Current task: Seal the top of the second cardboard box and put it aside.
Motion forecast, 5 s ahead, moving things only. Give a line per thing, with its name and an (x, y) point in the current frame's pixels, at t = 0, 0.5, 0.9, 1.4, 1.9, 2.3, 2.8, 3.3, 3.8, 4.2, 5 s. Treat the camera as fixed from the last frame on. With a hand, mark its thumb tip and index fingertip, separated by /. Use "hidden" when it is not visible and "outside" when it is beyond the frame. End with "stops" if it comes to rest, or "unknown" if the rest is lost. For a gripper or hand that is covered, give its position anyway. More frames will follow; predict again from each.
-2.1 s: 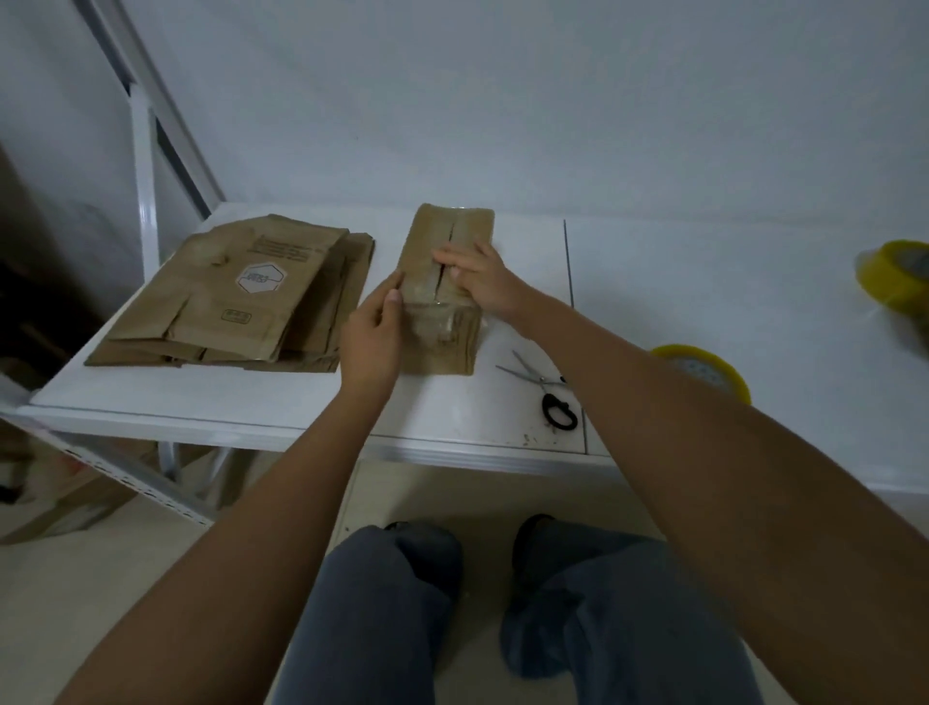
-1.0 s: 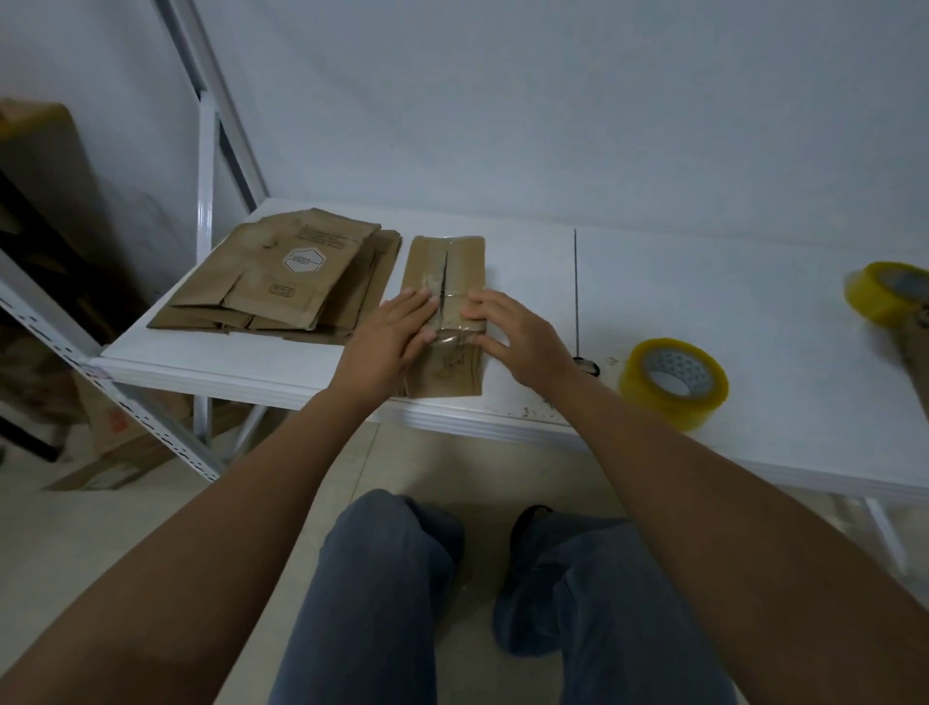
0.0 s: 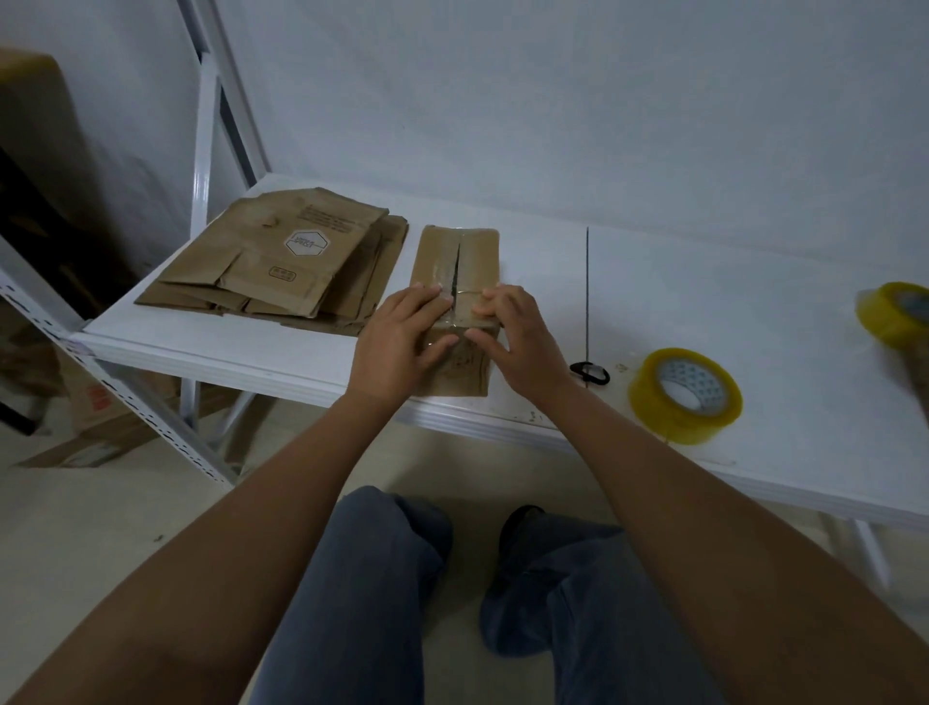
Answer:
small narrow cardboard box: (453, 308) (452, 310) (456, 311) (462, 312) (421, 291) (462, 304) (476, 297) (459, 308) (460, 305) (449, 305) (451, 308)
left hand: (452, 336)/(445, 300) (417, 323)/(434, 300) (412, 339)/(433, 303) (440, 351)/(443, 309) (376, 301)/(381, 273) (424, 309)/(413, 305) (433, 348)/(421, 314) (424, 343)/(429, 311) (437, 325)/(472, 290) (377, 308)/(394, 274) (419, 371)/(393, 306)
right hand: (468, 327)/(479, 315) (473, 310)/(477, 313) (475, 308)/(470, 288) (477, 311)/(472, 291) (415, 336)/(431, 294) (471, 351)/(472, 312) (478, 354)/(482, 301) (491, 342)/(498, 304) (472, 330)/(485, 303) (468, 345)/(460, 314) (468, 335)/(491, 304)

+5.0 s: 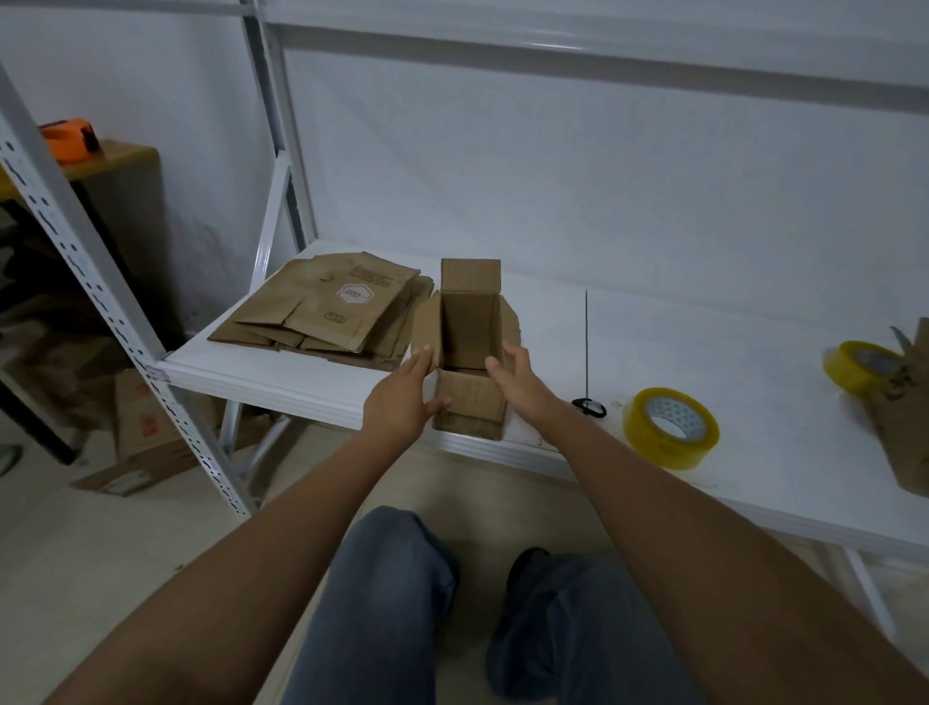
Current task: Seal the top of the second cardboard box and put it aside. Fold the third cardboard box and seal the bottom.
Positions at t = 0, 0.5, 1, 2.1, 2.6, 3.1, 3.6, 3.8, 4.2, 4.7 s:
small narrow cardboard box: (469, 353) (548, 288) (770, 363) (807, 367) (812, 377) stops
cardboard box with hexagon logo: (334, 298) (334, 298) (334, 298) (334, 298) (334, 298) (340, 315) (404, 354) (400, 367) (387, 385) (418, 349)
left hand: (448, 393)/(429, 342) (557, 331)/(536, 278) (786, 374)/(779, 338) (776, 348)/(768, 317) (482, 340)/(472, 315) (385, 337)/(369, 324) (399, 410)/(409, 386) (382, 408)/(394, 386) (381, 415)/(383, 394) (444, 359)/(447, 340)
right hand: (489, 365)/(507, 343) (626, 308)/(630, 291) (884, 376)/(884, 358) (828, 363)/(843, 346) (540, 353)/(551, 327) (450, 350)/(458, 327) (438, 363)/(456, 340) (458, 372)/(482, 348) (442, 394)/(458, 359) (452, 357)/(443, 342)

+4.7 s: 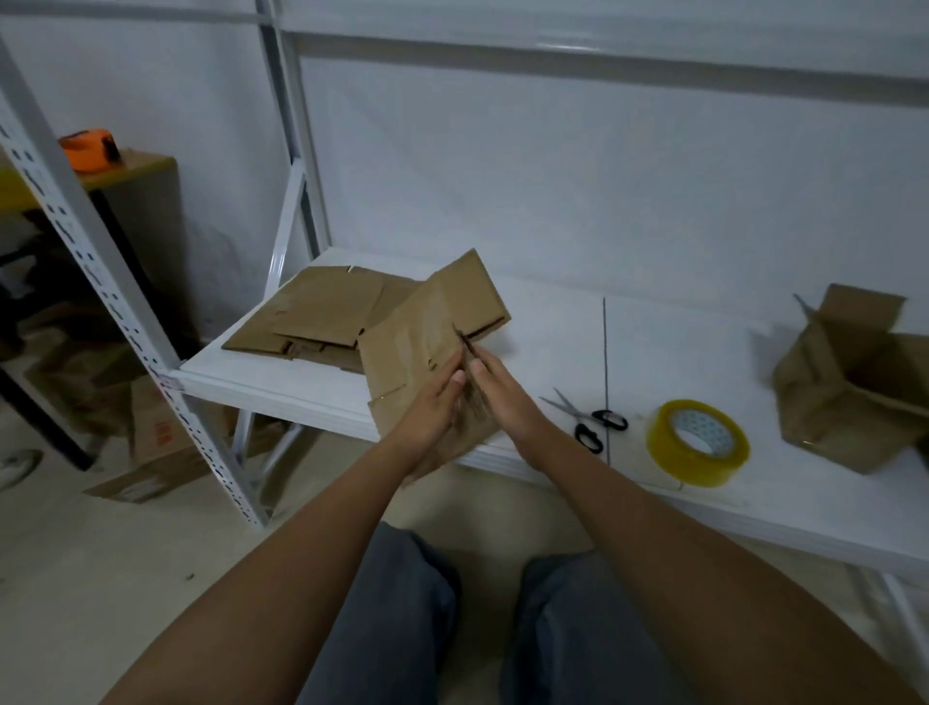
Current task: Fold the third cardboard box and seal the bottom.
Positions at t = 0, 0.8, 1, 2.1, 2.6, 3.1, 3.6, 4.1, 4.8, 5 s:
cardboard box with hexagon logo: (433, 356) (495, 310) (502, 315) (484, 333) (477, 346) (483, 354) (494, 356) (501, 356) stops
left hand: (463, 370)/(464, 350) (490, 341)/(495, 298) (477, 345)/(477, 292) (445, 339)/(430, 290) (435, 333)/(406, 285) (423, 323)/(405, 275) (460, 323)/(470, 313) (492, 315)/(490, 317) (512, 328)/(496, 300) (506, 327)/(492, 301)
right hand: (470, 367)/(460, 351) (510, 356)/(516, 305) (526, 366)/(542, 303) (510, 361)/(532, 291) (485, 361)/(481, 332) (506, 391)/(509, 339) (506, 339)/(529, 364) (518, 316)/(531, 318) (525, 329)/(534, 302) (522, 316)/(530, 287)

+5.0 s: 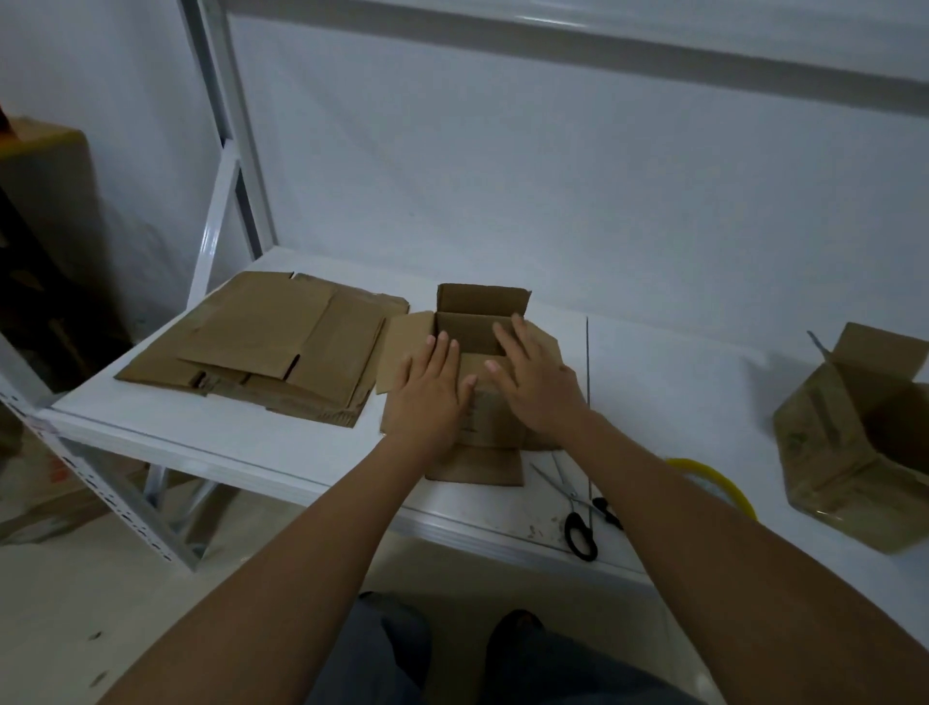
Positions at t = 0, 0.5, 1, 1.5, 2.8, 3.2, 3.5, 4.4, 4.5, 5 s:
cardboard box with hexagon logo: (473, 382) (483, 386) (482, 388) (477, 389) (462, 398) (478, 428) (481, 428) (481, 436) stops
yellow packing tape roll: (711, 491) (711, 491) (711, 491) (711, 491) (711, 491) (711, 491) (711, 491) (696, 524) (695, 537) outside
left hand: (469, 371)/(453, 335) (481, 373)/(446, 322) (472, 370)/(456, 337) (442, 349)/(379, 305) (458, 357)/(463, 335) (488, 389)/(498, 358) (492, 379)/(497, 355) (634, 530)/(623, 485) (650, 525)/(638, 489) (524, 593)/(558, 619)
right hand: (490, 356)/(501, 319) (503, 352)/(499, 346) (529, 324)/(534, 299) (505, 370)/(524, 352) (512, 362)/(509, 358) (521, 390)/(521, 366) (528, 400)/(533, 370) (719, 562)/(695, 495) (728, 554)/(708, 500) outside/(631, 658)

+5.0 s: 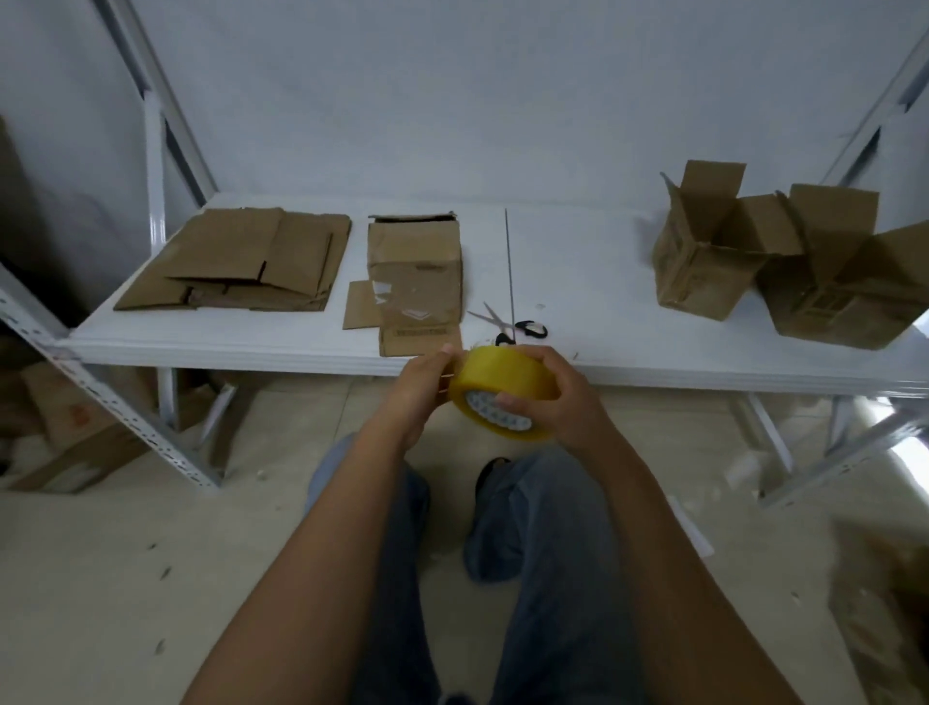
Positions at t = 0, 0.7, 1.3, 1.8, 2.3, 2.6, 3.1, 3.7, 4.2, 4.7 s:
yellow packing tape roll: (504, 390) (490, 385) (482, 386) (481, 383) (477, 369) (468, 353) (443, 330) (460, 328) (456, 321) (451, 302)
left hand: (450, 345)/(476, 358) (438, 345)/(446, 344) (440, 353)/(450, 352) (438, 345)/(442, 349) (433, 321)/(438, 328) (425, 304)/(429, 314) (387, 287)/(393, 295) (391, 308)/(391, 291) (394, 309)/(399, 311) (361, 291)/(378, 279)
right hand: (495, 394)/(510, 348) (483, 397)/(490, 345) (481, 395)/(484, 342) (478, 392)/(482, 339) (478, 381)/(483, 327) (473, 357)/(476, 308) (443, 346)/(447, 285) (454, 350)/(451, 292) (446, 339)/(441, 280) (436, 305)/(437, 258)

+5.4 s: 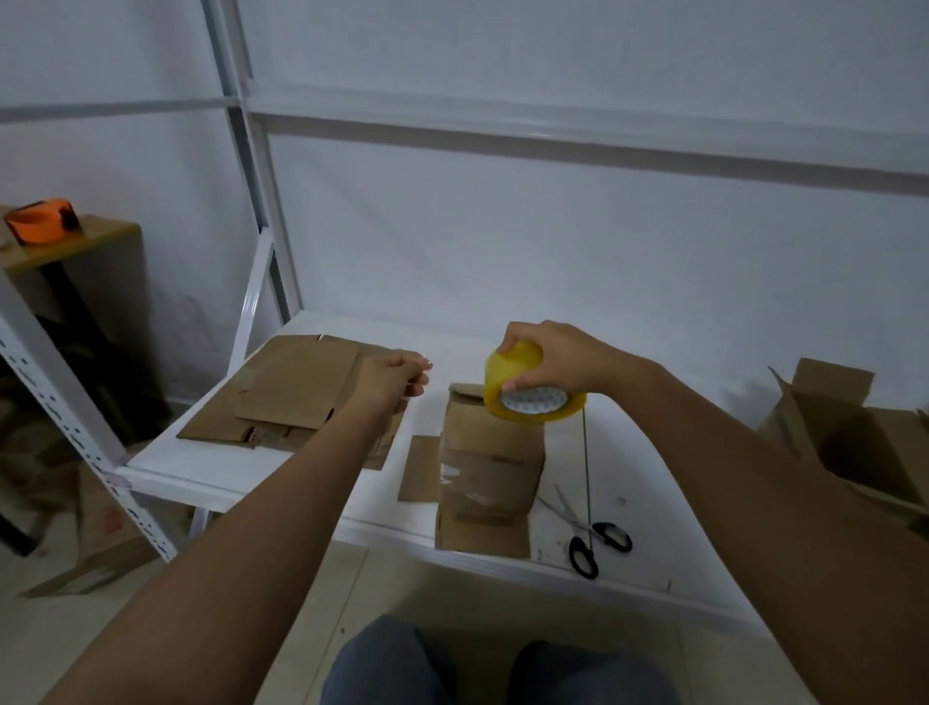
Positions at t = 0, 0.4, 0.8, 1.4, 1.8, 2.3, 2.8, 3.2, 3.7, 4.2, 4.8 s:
cardboard box with hexagon logo: (489, 465) (489, 465) (489, 465) (486, 465) (486, 463) (486, 468) (490, 459) (494, 459) (481, 446) (458, 442) (477, 419)
yellow packing tape roll: (533, 382) (512, 392) (534, 398) (518, 403) (518, 402) (503, 396) (603, 419) (583, 459) (566, 458) (544, 462) (495, 483)
left hand: (424, 364)/(430, 368) (419, 393)/(424, 396) (429, 393)/(434, 395) (434, 419)/(443, 422) (454, 425)/(452, 414) (481, 431)/(473, 403) (470, 433)/(470, 403) (481, 436)/(475, 402) (536, 441)/(515, 397) (481, 442)/(493, 416) (465, 418)/(489, 403)
right hand: (500, 385)/(501, 351) (487, 388)/(481, 355) (499, 387)/(501, 363) (477, 390)/(477, 368) (480, 390)/(482, 368) (496, 378)/(486, 350) (582, 423)/(560, 395) (565, 461)/(549, 429) (545, 458)/(536, 426) (514, 465)/(507, 427) (472, 455)/(495, 429)

